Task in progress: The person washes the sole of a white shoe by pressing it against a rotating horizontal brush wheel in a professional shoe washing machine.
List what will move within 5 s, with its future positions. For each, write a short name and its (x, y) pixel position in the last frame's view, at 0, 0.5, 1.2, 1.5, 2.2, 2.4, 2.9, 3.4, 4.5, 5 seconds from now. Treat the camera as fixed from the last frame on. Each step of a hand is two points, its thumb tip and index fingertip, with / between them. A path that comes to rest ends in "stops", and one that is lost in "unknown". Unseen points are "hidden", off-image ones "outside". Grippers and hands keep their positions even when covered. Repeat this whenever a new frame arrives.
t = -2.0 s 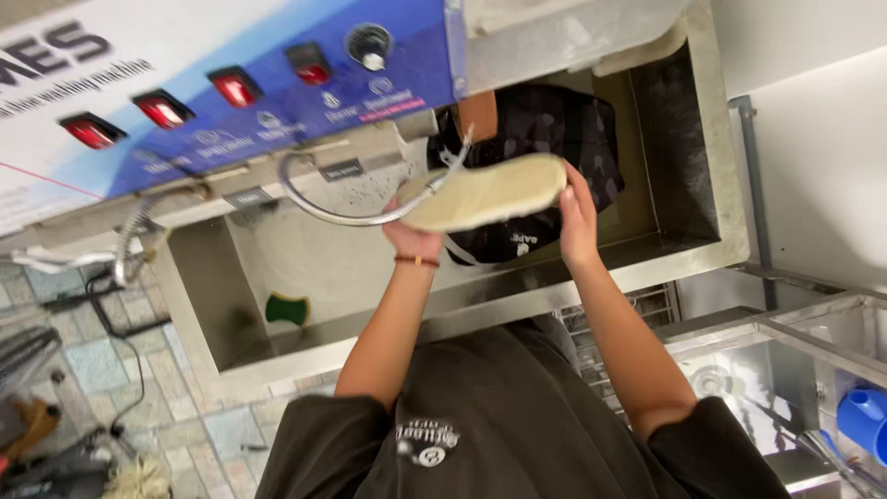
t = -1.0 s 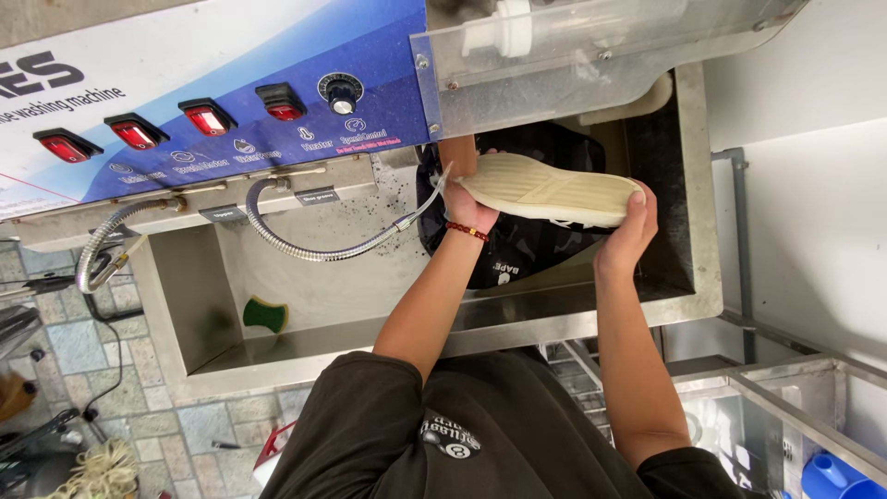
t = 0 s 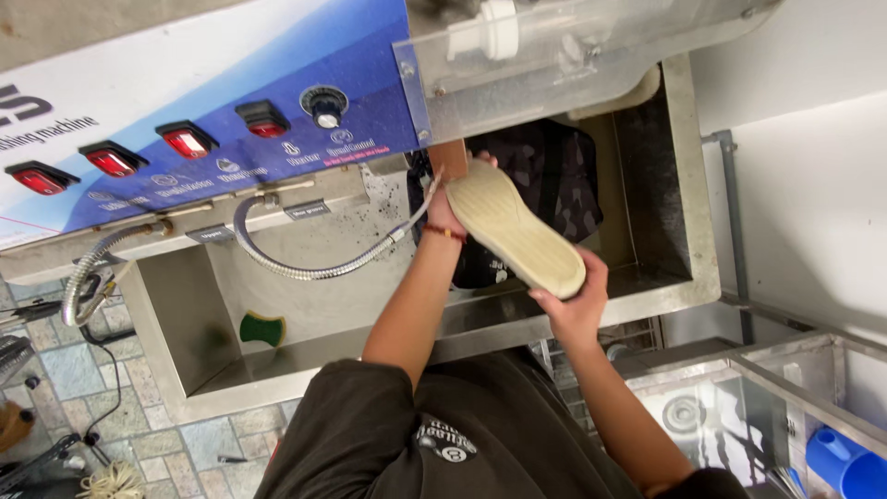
white shoe with cream sole: (514, 229) (515, 214) (475, 190) (465, 184) (452, 192) (460, 190) (455, 197) (448, 199) (423, 225) (424, 236)
left hand: (443, 162)/(469, 159) (421, 168)/(440, 155) (388, 184)/(396, 174) (394, 197)/(377, 180) (415, 205)/(371, 185) (426, 210)/(390, 193) (432, 235)/(393, 225) (428, 214)/(397, 211) (407, 262)/(365, 253) (414, 277)/(382, 267)
right hand: (530, 285)/(578, 246) (538, 256)/(577, 215) (519, 193)/(530, 165) (515, 177)/(517, 153) (512, 164)/(501, 154) (527, 156)/(506, 150) (533, 142)/(492, 156) (516, 139)/(488, 150) (496, 152)/(468, 158) (495, 147)/(473, 152)

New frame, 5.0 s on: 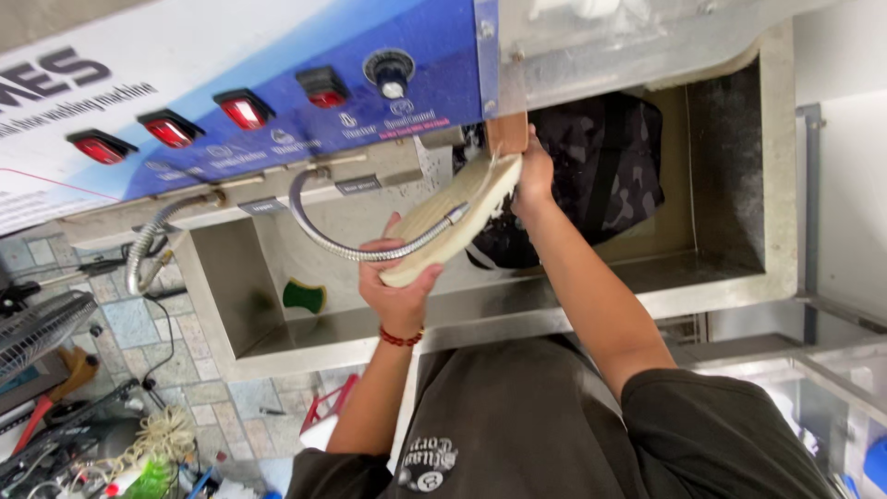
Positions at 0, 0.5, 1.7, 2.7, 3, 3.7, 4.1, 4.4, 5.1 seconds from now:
white shoe with cream sole: (455, 219) (469, 221) (479, 235) (461, 216) (429, 217) (428, 197) (448, 188) (483, 174) (561, 182)
left hand: (442, 265)/(409, 251) (473, 267)/(430, 266) (400, 269)/(412, 266) (445, 264)/(394, 222) (391, 256)/(358, 224) (373, 212)/(365, 194) (389, 206)/(383, 185) (414, 195)/(407, 171) (496, 188)/(488, 158)
right hand: (538, 124)/(514, 129) (521, 137)/(503, 128) (547, 158)/(504, 162) (534, 142)/(509, 139) (516, 152)/(499, 148) (527, 141)/(505, 145) (550, 133)/(530, 144) (583, 134)/(556, 141) (679, 158)/(651, 157)

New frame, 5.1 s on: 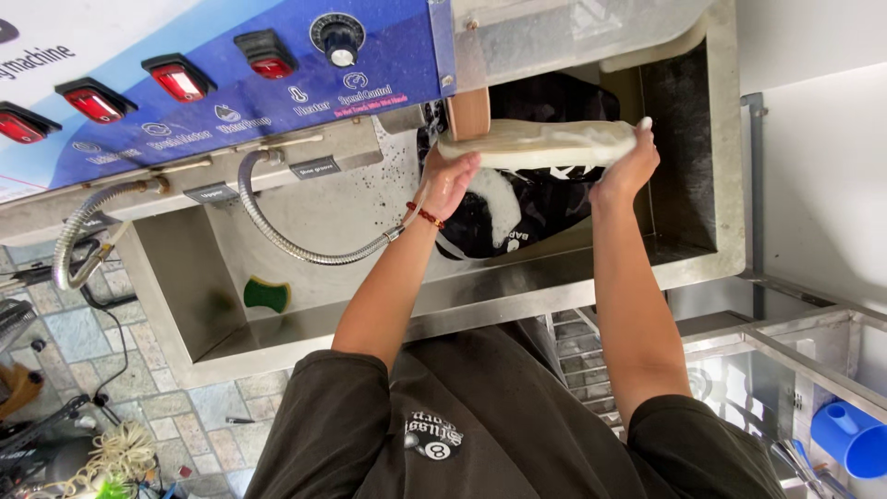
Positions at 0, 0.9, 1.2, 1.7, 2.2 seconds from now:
white shoe with cream sole: (538, 147) (501, 125) (488, 129) (447, 144) (323, 322)
left hand: (472, 154)/(463, 125) (432, 135)/(430, 124) (419, 140)/(417, 126) (378, 173)/(376, 153) (253, 342)/(244, 311)
right hand: (651, 118)/(624, 119) (555, 107)/(572, 90) (543, 103)/(560, 88) (501, 156)/(525, 115) (380, 325)/(371, 277)

